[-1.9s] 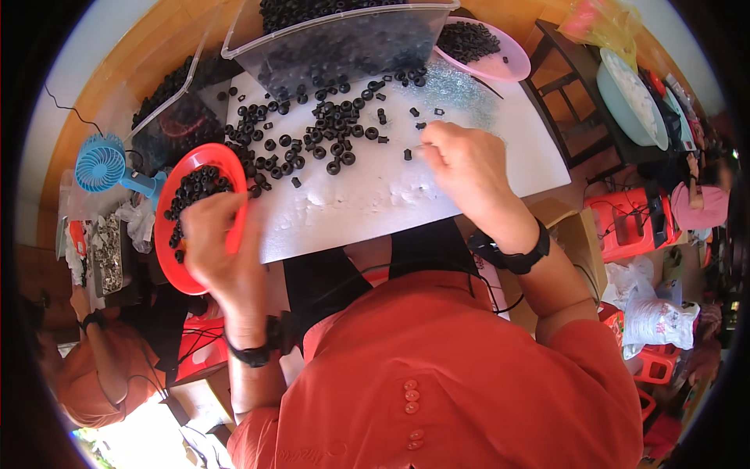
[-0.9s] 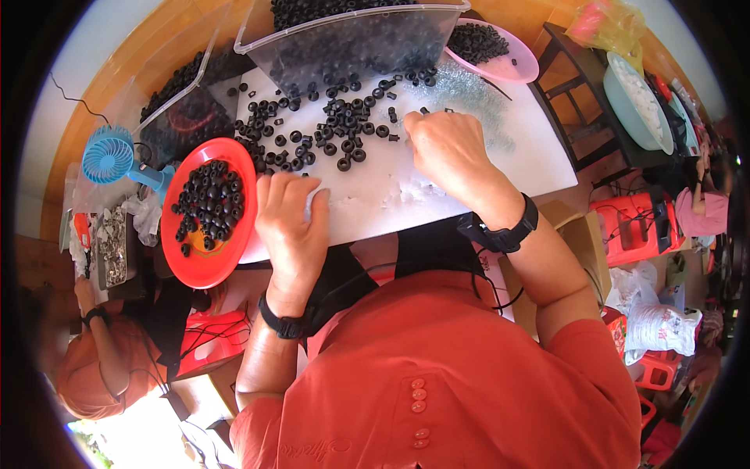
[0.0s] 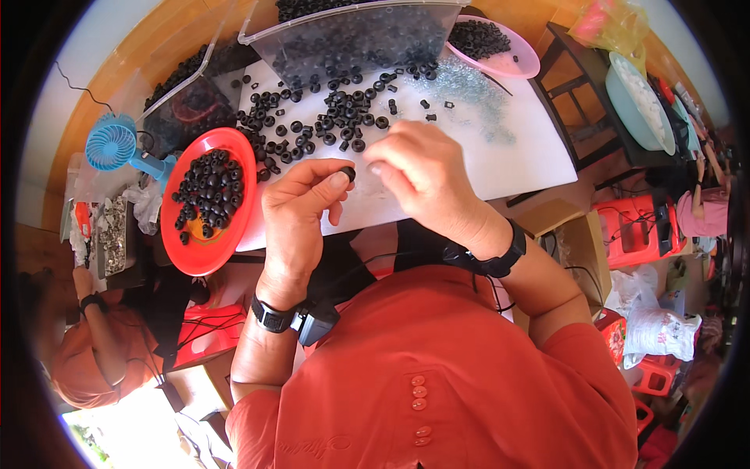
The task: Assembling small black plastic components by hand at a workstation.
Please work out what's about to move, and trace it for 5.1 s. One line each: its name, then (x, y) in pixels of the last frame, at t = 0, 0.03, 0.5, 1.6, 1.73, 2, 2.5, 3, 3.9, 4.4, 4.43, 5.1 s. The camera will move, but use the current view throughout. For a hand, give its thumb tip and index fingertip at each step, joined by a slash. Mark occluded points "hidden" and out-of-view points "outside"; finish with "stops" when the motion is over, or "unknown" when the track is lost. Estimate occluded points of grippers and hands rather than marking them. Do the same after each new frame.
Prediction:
black round plastic shell: (347, 174) (344, 173) (346, 185) (355, 185) (355, 184) (360, 183) (359, 185) (348, 183) (346, 186) (349, 184) (350, 184) (345, 189)
small black plastic plunger: (391, 134) (391, 134) (391, 134) (391, 134) (391, 134) hidden hidden hidden hidden (367, 164) (365, 163) (342, 184)
left hand: (343, 175)/(348, 165) (340, 175)/(345, 164) (344, 190)/(344, 180) (350, 196)/(354, 180) (350, 193)/(359, 179) (354, 187)/(363, 174) (355, 191)/(361, 181) (340, 184)/(348, 177) (339, 187)/(348, 174) (341, 188)/(351, 172) (342, 187)/(351, 172) (340, 190)/(346, 180)
right hand: (382, 161)/(376, 157) (393, 152)/(389, 147) (416, 131)/(412, 127) (411, 138)/(401, 132) (398, 142)/(391, 137) (369, 171)/(364, 170) (367, 185)/(366, 178) (378, 206)/(364, 174) (389, 174)/(388, 169) (372, 168)/(382, 160) (370, 169)/(379, 160) (351, 182)/(355, 180)

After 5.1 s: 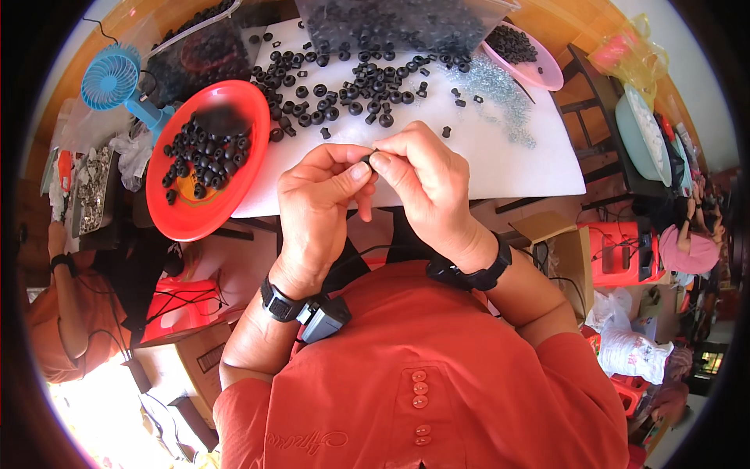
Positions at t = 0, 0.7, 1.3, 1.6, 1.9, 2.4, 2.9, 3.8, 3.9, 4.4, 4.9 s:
black round plastic shell: (369, 162) (372, 166) (380, 168) (386, 179) (374, 192) hidden hidden hidden hidden hidden hidden
small black plastic plunger: (374, 154) (376, 159) (383, 164) (389, 176) hidden hidden hidden hidden hidden hidden hidden
left hand: (363, 163)/(368, 154) (369, 167)/(370, 157) (371, 164)/(372, 157) (381, 177)/(383, 178) (366, 179)/(369, 184) (227, 140)/(225, 113) (402, 139)/(420, 110) (373, 123)/(384, 112) (380, 120)/(391, 112) (419, 136)/(421, 120) (414, 127)/(418, 137)
right hand: (379, 154)/(384, 153) (384, 160)/(394, 161) (379, 177)/(393, 169) (379, 188)/(397, 173) (361, 192)/(386, 187) (452, 138)/(453, 133) (444, 130)/(450, 126) (446, 130)/(457, 129) (450, 129)/(461, 130) (428, 119)/(428, 118) (434, 127)/(441, 112)

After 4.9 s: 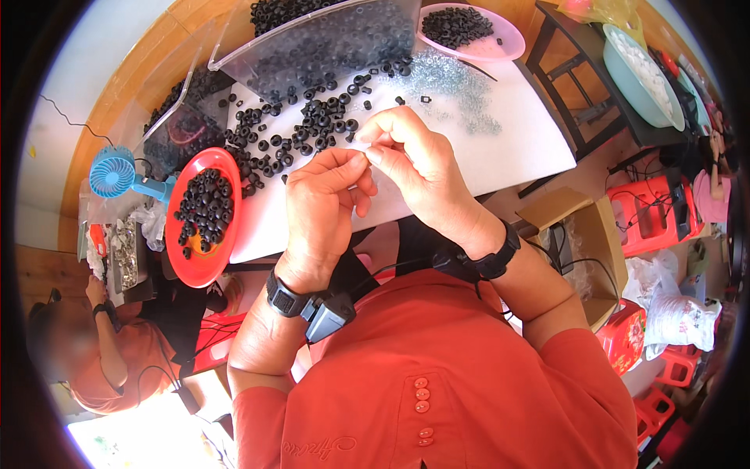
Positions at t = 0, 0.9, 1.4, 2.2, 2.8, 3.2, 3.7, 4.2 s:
black round plastic shell: hidden (353, 193) (357, 183) (347, 164) (335, 200) (312, 207) (306, 206) (305, 208)
small black plastic plunger: hidden hidden hidden hidden (314, 156) (326, 156) (335, 195) hidden
left hand: (357, 153)/(367, 160) (336, 171)/(352, 197) (338, 171)/(366, 184) (345, 175)/(341, 162) (329, 200)/(335, 191) (302, 209)/(311, 198) (295, 209)/(305, 194) (296, 212)/(305, 195)
right hand: (370, 149)/(369, 134) (401, 137)/(383, 128) (366, 185)/(361, 175) (389, 165)/(397, 157) (344, 223)/(343, 215) (343, 150)/(340, 147) (345, 178)/(340, 178) (349, 206)/(351, 201)

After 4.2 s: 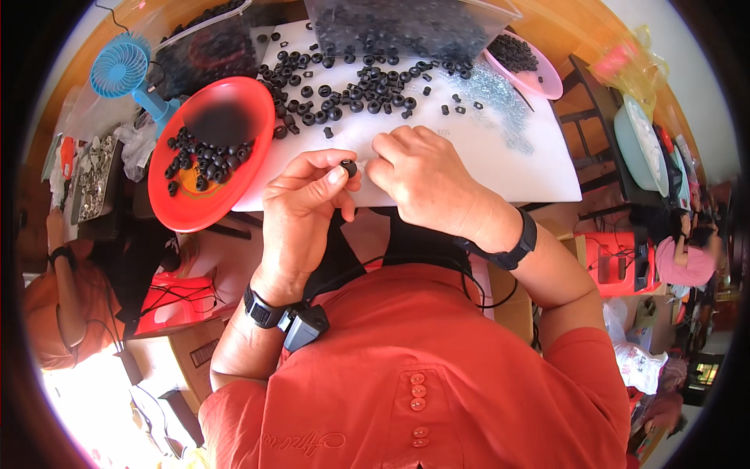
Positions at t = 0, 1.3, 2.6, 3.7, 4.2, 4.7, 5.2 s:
black round plastic shell: (348, 168) (395, 150) (395, 157) (400, 161) (401, 179) hidden hidden
left hand: (339, 168)/(348, 155) (393, 154)/(398, 139) (388, 161)/(390, 150) (394, 156)/(397, 156) (394, 170)/(398, 178) (208, 139)/(204, 126) (326, 142)/(325, 130)
right hand: (386, 180)/(388, 176) (426, 151)/(422, 147) (403, 152)/(406, 148) (389, 170)/(408, 162) (384, 179)/(404, 179) (460, 127)/(461, 122) (445, 144)/(445, 134)

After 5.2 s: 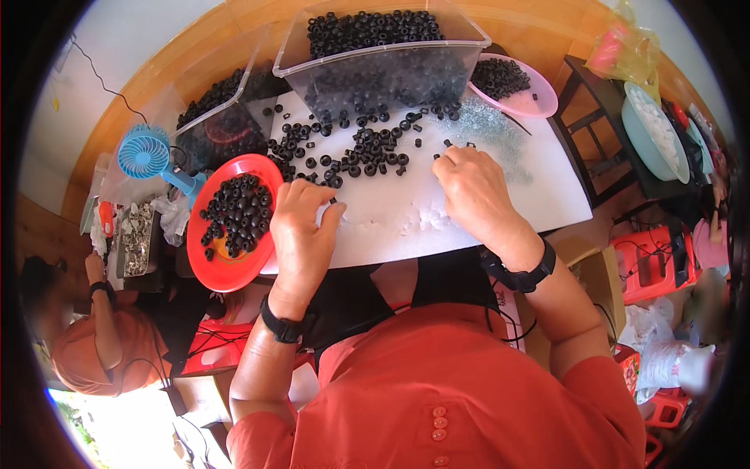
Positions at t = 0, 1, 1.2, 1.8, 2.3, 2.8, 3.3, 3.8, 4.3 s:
black round plastic shell: hidden (346, 201) (346, 198) (372, 198) (377, 194) (391, 210) (380, 213) stops
small black plastic plunger: (436, 156) (436, 156) (436, 156) (436, 156) (436, 156) (435, 161) (434, 166) (434, 171) (434, 180)
left hand: (335, 206)/(332, 196) (338, 194)/(338, 190) (340, 203)/(343, 192) (368, 203)/(374, 191) (380, 202)/(378, 193) (382, 210)/(392, 198) (370, 212)/(384, 206) (364, 215)/(379, 203) (366, 219)/(380, 208)
right hand: (447, 188)/(445, 179) (456, 178)/(453, 173) (455, 178)/(452, 173) (454, 174)/(454, 171) (451, 173)/(453, 172) (396, 204)/(406, 195) (436, 170)/(436, 164) (437, 176)/(443, 170) (442, 181)/(446, 181)

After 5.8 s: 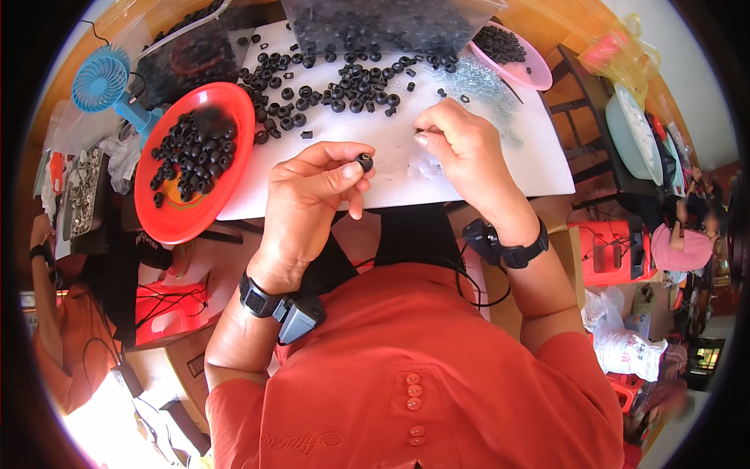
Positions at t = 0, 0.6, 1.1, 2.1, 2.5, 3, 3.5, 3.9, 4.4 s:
black round plastic shell: (364, 161) (367, 160) (370, 164) (374, 168) (378, 167) (382, 170) (376, 184) (378, 181) (371, 193)
small black plastic plunger: (418, 131) (367, 149) (373, 157) (377, 163) (382, 161) (383, 166) (378, 184) (382, 184) (375, 194)
left hand: (356, 163)/(369, 151) (359, 160)/(364, 150) (365, 164)/(367, 155) (370, 168)/(371, 161) (369, 166)/(373, 159) (373, 165)/(380, 162) (370, 179)/(377, 186) (371, 180)/(380, 186) (361, 185)/(369, 190)
right hand: (425, 136)/(425, 130) (370, 151)/(375, 150) (386, 157)/(381, 152) (388, 169)/(392, 167) (393, 161)/(387, 158) (370, 184)/(386, 166) (362, 184)/(384, 176) (373, 192)/(396, 177) (357, 201)/(374, 187)

